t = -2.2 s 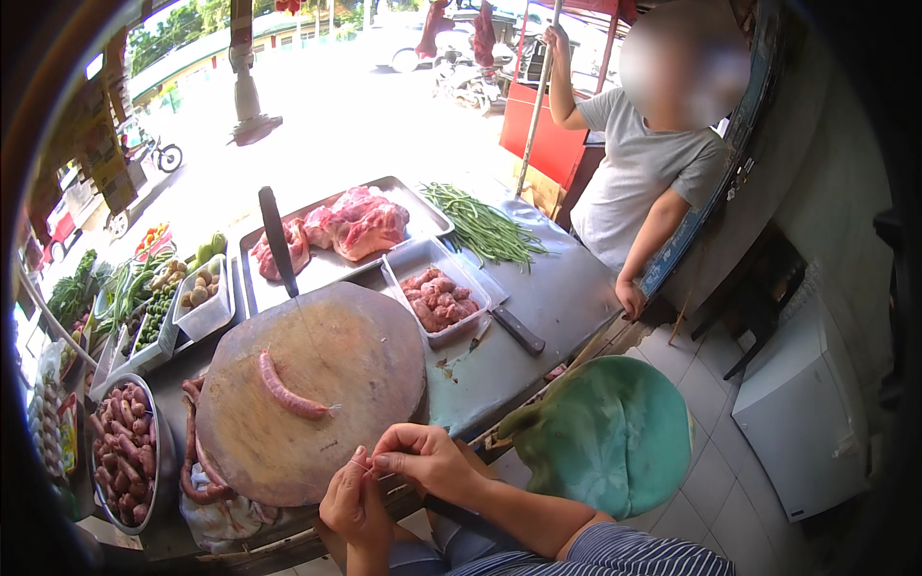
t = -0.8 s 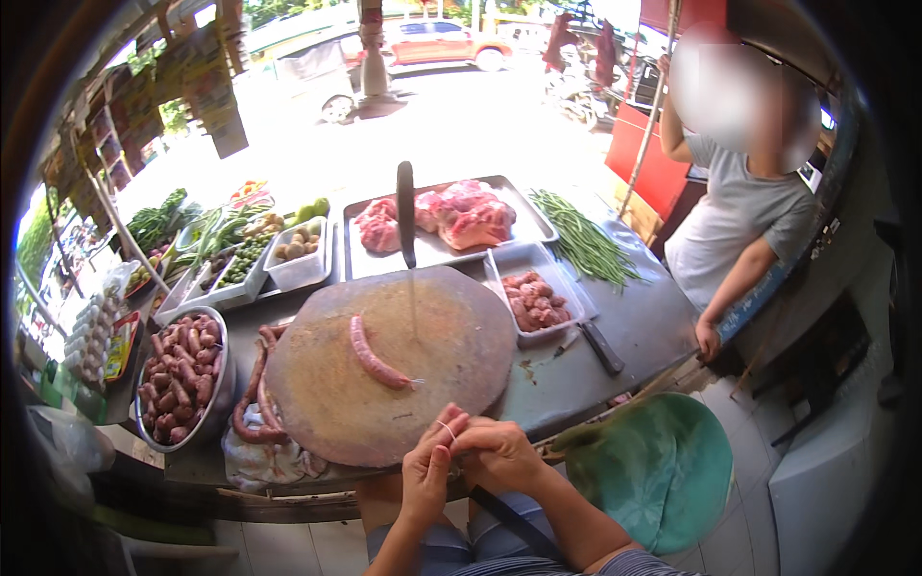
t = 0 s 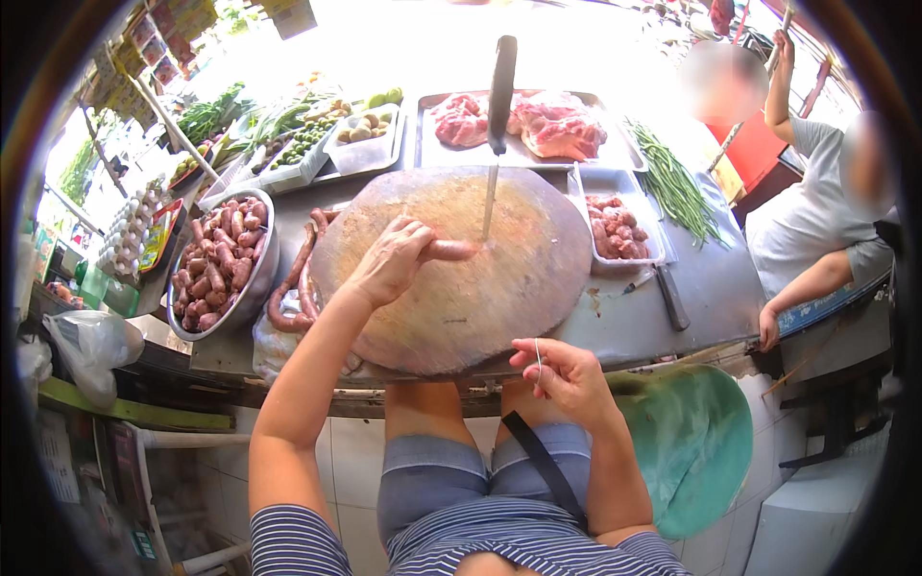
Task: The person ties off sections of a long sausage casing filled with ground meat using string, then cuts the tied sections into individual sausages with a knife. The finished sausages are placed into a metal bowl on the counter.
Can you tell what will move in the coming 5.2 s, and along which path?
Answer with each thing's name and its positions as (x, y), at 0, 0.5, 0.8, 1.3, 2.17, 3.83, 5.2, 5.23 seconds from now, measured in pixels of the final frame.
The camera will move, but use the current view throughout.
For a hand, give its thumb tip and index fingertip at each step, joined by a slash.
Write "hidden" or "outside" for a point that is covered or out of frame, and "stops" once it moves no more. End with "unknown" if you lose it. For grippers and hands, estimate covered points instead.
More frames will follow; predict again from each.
short pink sausage: (428, 248) (488, 303) (519, 328) (516, 339) (525, 308) (488, 309) (502, 339) (504, 340)
thin white string: (539, 363) (564, 296) (584, 299) (560, 320) (571, 304) (540, 342) (523, 324) (525, 324)
left hand: (430, 247)/(435, 241) (479, 283)/(509, 307) (518, 305)/(529, 344) (535, 320)/(544, 345) (542, 287)/(543, 317) (459, 289)/(484, 272) (476, 350)/(488, 359) (478, 353)/(489, 363)
right hand: (529, 368)/(518, 341) (549, 311)/(547, 257) (564, 332)/(534, 279) (559, 336)/(534, 305) (558, 310)/(545, 276) (532, 350)/(522, 316) (517, 319)/(508, 321) (520, 321)/(511, 323)

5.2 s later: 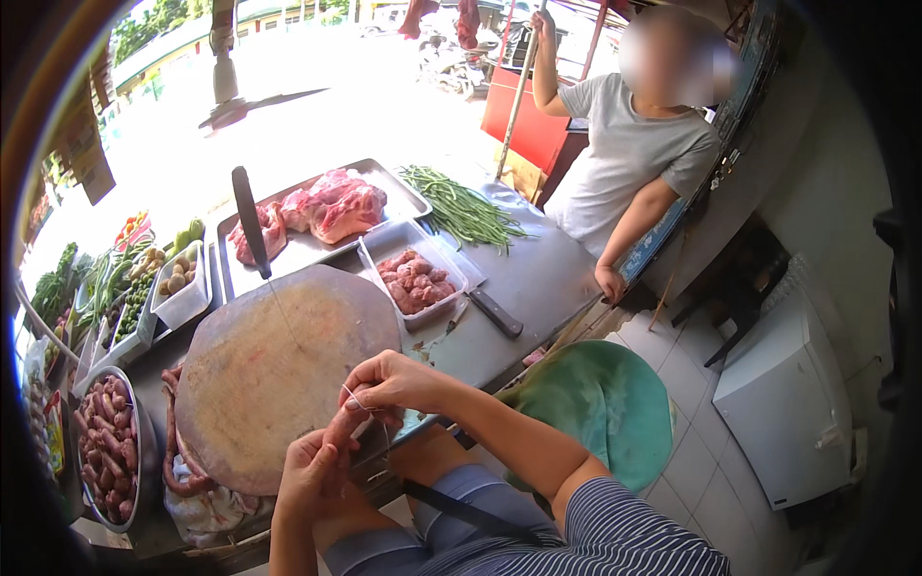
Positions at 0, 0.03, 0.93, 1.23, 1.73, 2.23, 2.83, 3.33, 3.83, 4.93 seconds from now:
short pink sausage: (341, 428) (344, 427) (360, 449) (344, 444) (379, 398) (336, 379) (335, 408) (318, 408) (337, 407) (293, 321)
thin white string: (359, 405) (361, 404) (353, 408) (350, 409) (396, 381) (357, 398) (372, 379) (391, 359) (421, 336) (332, 336)
left hand: (330, 445)/(350, 447) (333, 447)/(352, 450) (338, 435)/(353, 471) (330, 406)/(338, 437) (368, 411)/(359, 415) (326, 398)/(340, 405) (322, 402)/(313, 410) (305, 402)/(309, 411) (321, 410)/(321, 429) (287, 322)/(294, 320)
right hand: (351, 404)/(347, 408) (354, 404)/(350, 409) (385, 443)/(351, 414) (365, 424)/(336, 397) (375, 378)/(367, 383) (345, 409)/(336, 380) (416, 292)/(404, 299) (459, 266)/(456, 273) (469, 277)/(463, 263) (314, 321)/(304, 311)

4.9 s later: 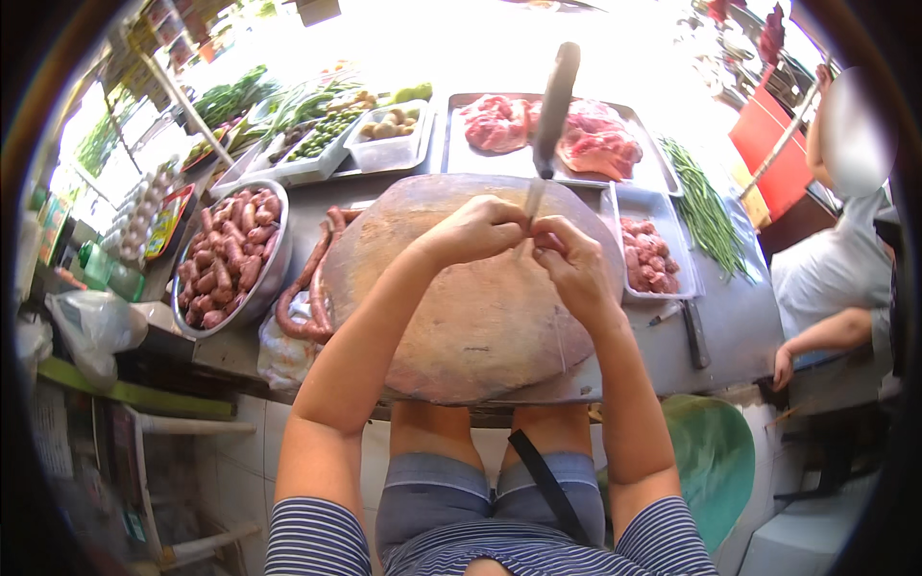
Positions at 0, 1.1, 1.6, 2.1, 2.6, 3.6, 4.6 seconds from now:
short pink sausage: (510, 233) (645, 242) (648, 253) stops
thin white string: (549, 274) (656, 403) (584, 371) (560, 307) (556, 283) (567, 300) (491, 355)
left hand: (509, 233)/(514, 233) (646, 258)/(648, 226) (598, 336)/(600, 328) (505, 251)/(506, 250) (460, 243)/(455, 237) (445, 284)/(447, 277) (486, 361)/(505, 353)
right hand: (540, 248)/(533, 232) (671, 397)/(658, 356) (605, 336)/(573, 302) (560, 290)/(552, 286) (552, 255)/(551, 257) (560, 250)/(557, 248) (515, 360)/(504, 355)

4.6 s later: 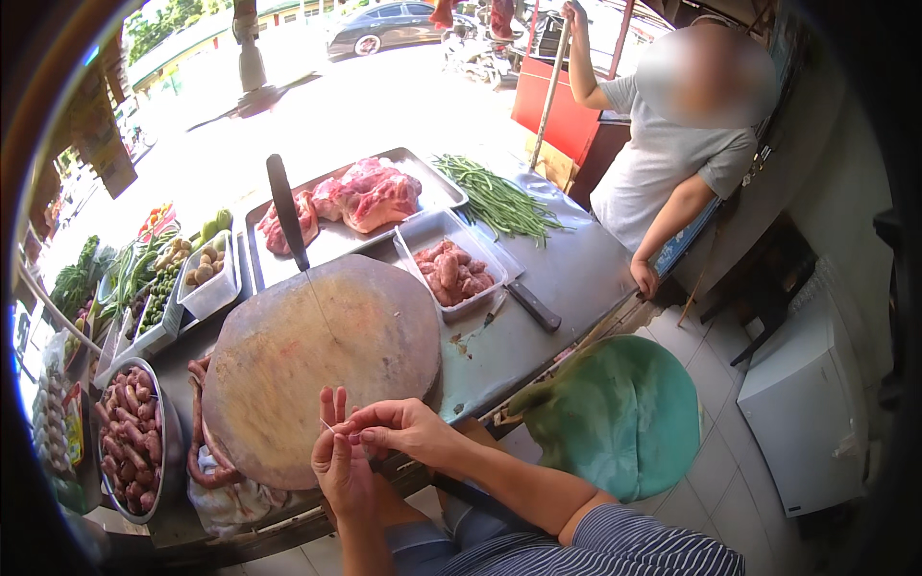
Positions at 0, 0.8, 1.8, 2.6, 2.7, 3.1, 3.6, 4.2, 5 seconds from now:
thin white string: (340, 432) (390, 422) (396, 447) (407, 457) (358, 457) (334, 462) (341, 460) (353, 454) (364, 439)
left hand: (338, 439)/(347, 425) (348, 427)/(374, 437) (385, 447)/(384, 442) (325, 398)/(268, 364) (304, 388)/(256, 357) (291, 392)/(248, 366) (295, 393)/(256, 366) (308, 399)/(262, 371) (317, 394)/(273, 367)
right hand: (362, 426)/(354, 427) (394, 399)/(392, 399) (394, 423)/(393, 431) (483, 439)/(475, 435) (516, 427)/(518, 421) (497, 425)/(496, 423) (567, 420)/(567, 416) (539, 287)/(534, 280) (543, 397)/(543, 378)

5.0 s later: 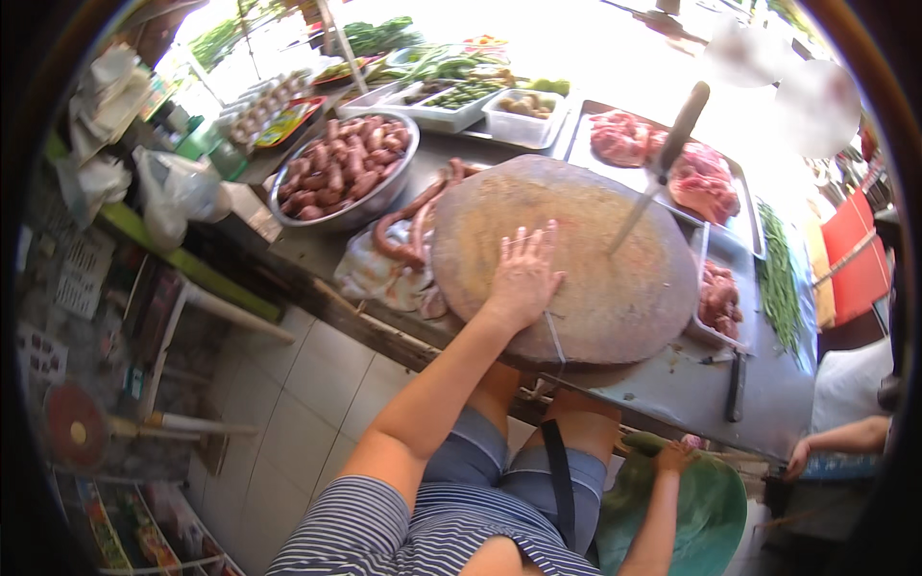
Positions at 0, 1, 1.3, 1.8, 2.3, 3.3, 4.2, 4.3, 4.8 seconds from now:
long stuffed sausage casing: (383, 230) (383, 230) (383, 230) (387, 228) (389, 231) (445, 285) (488, 293) stops
thin white string: (556, 340) (583, 339) (554, 345) (513, 385) (501, 399) (515, 400) (634, 343) (633, 343) (649, 357)
left hand: (560, 273)/(548, 222) (606, 404)/(627, 342) (525, 336)/(571, 336) (388, 233)/(371, 232) (376, 215)/(388, 221) (501, 281)/(486, 271) (575, 337)/(600, 316) (570, 343)/(595, 322) (565, 349)/(595, 333)
right hand: (659, 455)/(675, 442) (633, 414)/(634, 393) (555, 372)/(544, 363) (510, 384)/(507, 377) (495, 400)/(492, 396) (508, 402)/(504, 388) (625, 344)/(636, 311) (628, 339)/(633, 308) (636, 341)/(630, 331)

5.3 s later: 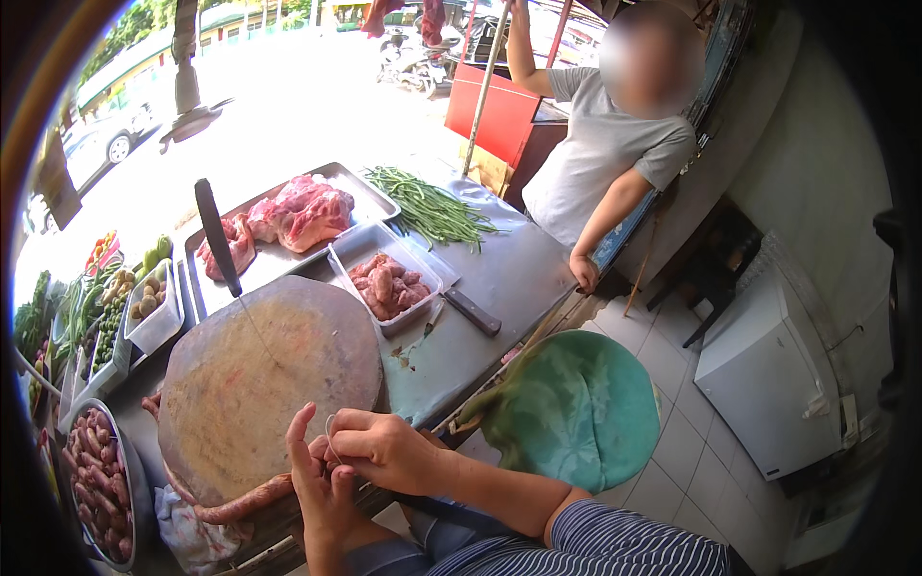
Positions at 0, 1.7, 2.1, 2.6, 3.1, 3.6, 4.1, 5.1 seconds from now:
long stuffed sausage casing: (242, 505) (218, 535) (210, 533) (232, 532) (215, 540) (222, 541) (218, 532) (191, 526)
thin white string: (330, 435) (346, 491) (344, 484) (364, 479) (334, 492) (353, 413) (360, 425) (337, 412)
left hand: (343, 458)/(310, 407) (326, 451)/(341, 455) (324, 452)/(339, 448) (315, 445)/(332, 445) (285, 466)/(300, 463) (292, 469)/(312, 474) (313, 454)/(334, 461) (259, 434)/(277, 462)
right hand: (339, 460)/(339, 458) (203, 203)/(208, 93) (333, 442)/(318, 411) (381, 447)/(346, 415) (376, 514)/(366, 521) (411, 344)/(393, 352) (384, 355)/(377, 365) (402, 287)/(393, 305)

